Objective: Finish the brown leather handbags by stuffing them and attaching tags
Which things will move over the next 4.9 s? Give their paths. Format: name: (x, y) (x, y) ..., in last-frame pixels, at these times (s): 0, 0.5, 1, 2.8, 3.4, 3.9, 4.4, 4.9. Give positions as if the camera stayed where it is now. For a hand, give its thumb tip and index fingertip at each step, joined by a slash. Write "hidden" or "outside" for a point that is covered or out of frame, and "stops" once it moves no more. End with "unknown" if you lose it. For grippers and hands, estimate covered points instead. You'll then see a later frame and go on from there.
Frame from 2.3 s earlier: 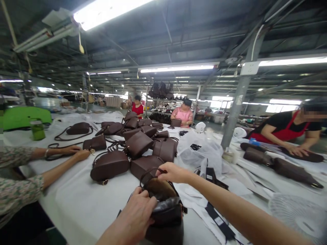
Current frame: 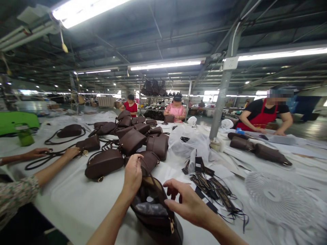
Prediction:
brown leather handbag: (156, 214) (158, 214) (158, 207) (174, 216) (165, 221) (167, 224) (170, 226) (183, 222)
left hand: (140, 158)/(143, 159) (143, 163)/(146, 157) (165, 209)/(170, 212) (146, 191)/(146, 201) (150, 205)/(151, 205) (153, 211)/(154, 211) (164, 211)/(170, 202) (169, 200)/(173, 196)
right hand: (169, 201)/(163, 192) (173, 199)/(168, 199) (175, 214)/(170, 206) unknown

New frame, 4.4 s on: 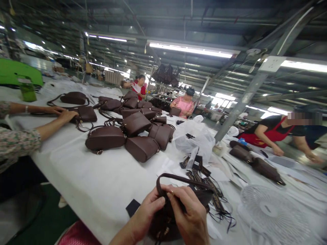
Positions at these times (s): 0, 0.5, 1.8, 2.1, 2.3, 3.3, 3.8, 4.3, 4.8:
brown leather handbag: (169, 214) (182, 213) (181, 213) (179, 214) (178, 213) (179, 213) (179, 210) (184, 213) (189, 214)
left hand: (165, 199)/(171, 192) (174, 191)/(176, 187) (171, 204)/(175, 208) (172, 196)/(175, 202) (171, 198)/(174, 199) (170, 201)/(174, 202) (170, 203)/(172, 207) (166, 202)/(183, 206) (171, 203)/(176, 212)
right hand: (172, 194)/(167, 191) (204, 190)/(203, 182) (192, 207)/(189, 199) (181, 195)/(179, 194) (177, 190)/(177, 195) (176, 192)/(177, 194) unknown

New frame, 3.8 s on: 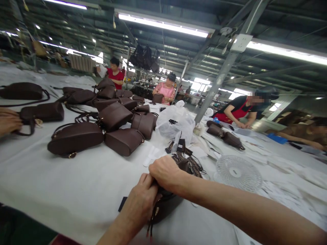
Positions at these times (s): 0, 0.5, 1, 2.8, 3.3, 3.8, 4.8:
brown leather handbag: (166, 199) (170, 202) (175, 202) (178, 195) (176, 193) (175, 198) (173, 202)
left hand: (156, 195)/(159, 197) (152, 196)/(168, 196) (157, 195)/(163, 202) (163, 183)/(157, 171) (163, 180)/(154, 162) (168, 183)/(164, 185) (155, 187)/(155, 193)

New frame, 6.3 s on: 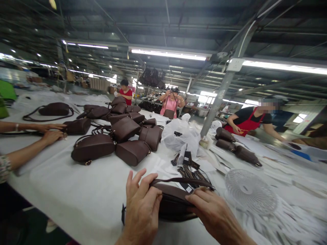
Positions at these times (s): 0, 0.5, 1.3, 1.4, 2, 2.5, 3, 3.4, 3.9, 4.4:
brown leather handbag: (174, 203) (178, 195) (166, 199) (168, 197) (163, 205) (164, 206) (168, 203) (164, 205) (166, 207) (169, 208)
left hand: (156, 196)/(162, 199) (173, 209)/(179, 204) (167, 171)/(163, 166) (165, 173)/(164, 176) (171, 187)/(171, 182) (165, 192)/(166, 187) (171, 196)/(170, 197) (162, 200)/(164, 202) (163, 197)/(165, 206) (165, 199)/(170, 208)
right hand: (188, 202)/(187, 206) (192, 188)/(183, 183) (179, 194)/(170, 189) (179, 194)/(171, 188) (178, 191)/(169, 186) (174, 186)/(168, 187) (174, 186)/(170, 192) (174, 184)/(170, 190) (171, 183)/(170, 187) (168, 183)/(170, 185)

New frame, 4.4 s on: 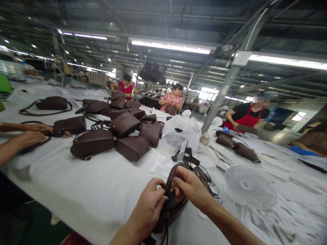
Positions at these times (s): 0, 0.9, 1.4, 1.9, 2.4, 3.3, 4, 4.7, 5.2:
brown leather handbag: (170, 204) (169, 209) (168, 209) (169, 209) (169, 208) (167, 207) (165, 204) (168, 199) (165, 199)
left hand: (166, 195)/(172, 204) (166, 204)/(166, 195) (161, 199)/(158, 207) (156, 198)/(158, 200) (156, 194)/(160, 199) (162, 192)/(160, 198) (161, 200)/(161, 205) (162, 191)/(166, 196) (155, 211)/(167, 204)
right hand: (170, 179)/(172, 181) (168, 180)/(171, 184) (171, 183)/(173, 187) (170, 184)/(173, 188) (170, 185)/(174, 188) (164, 184)/(169, 188) (170, 190)/(172, 192) (175, 183)/(175, 183) (171, 180)/(177, 182)

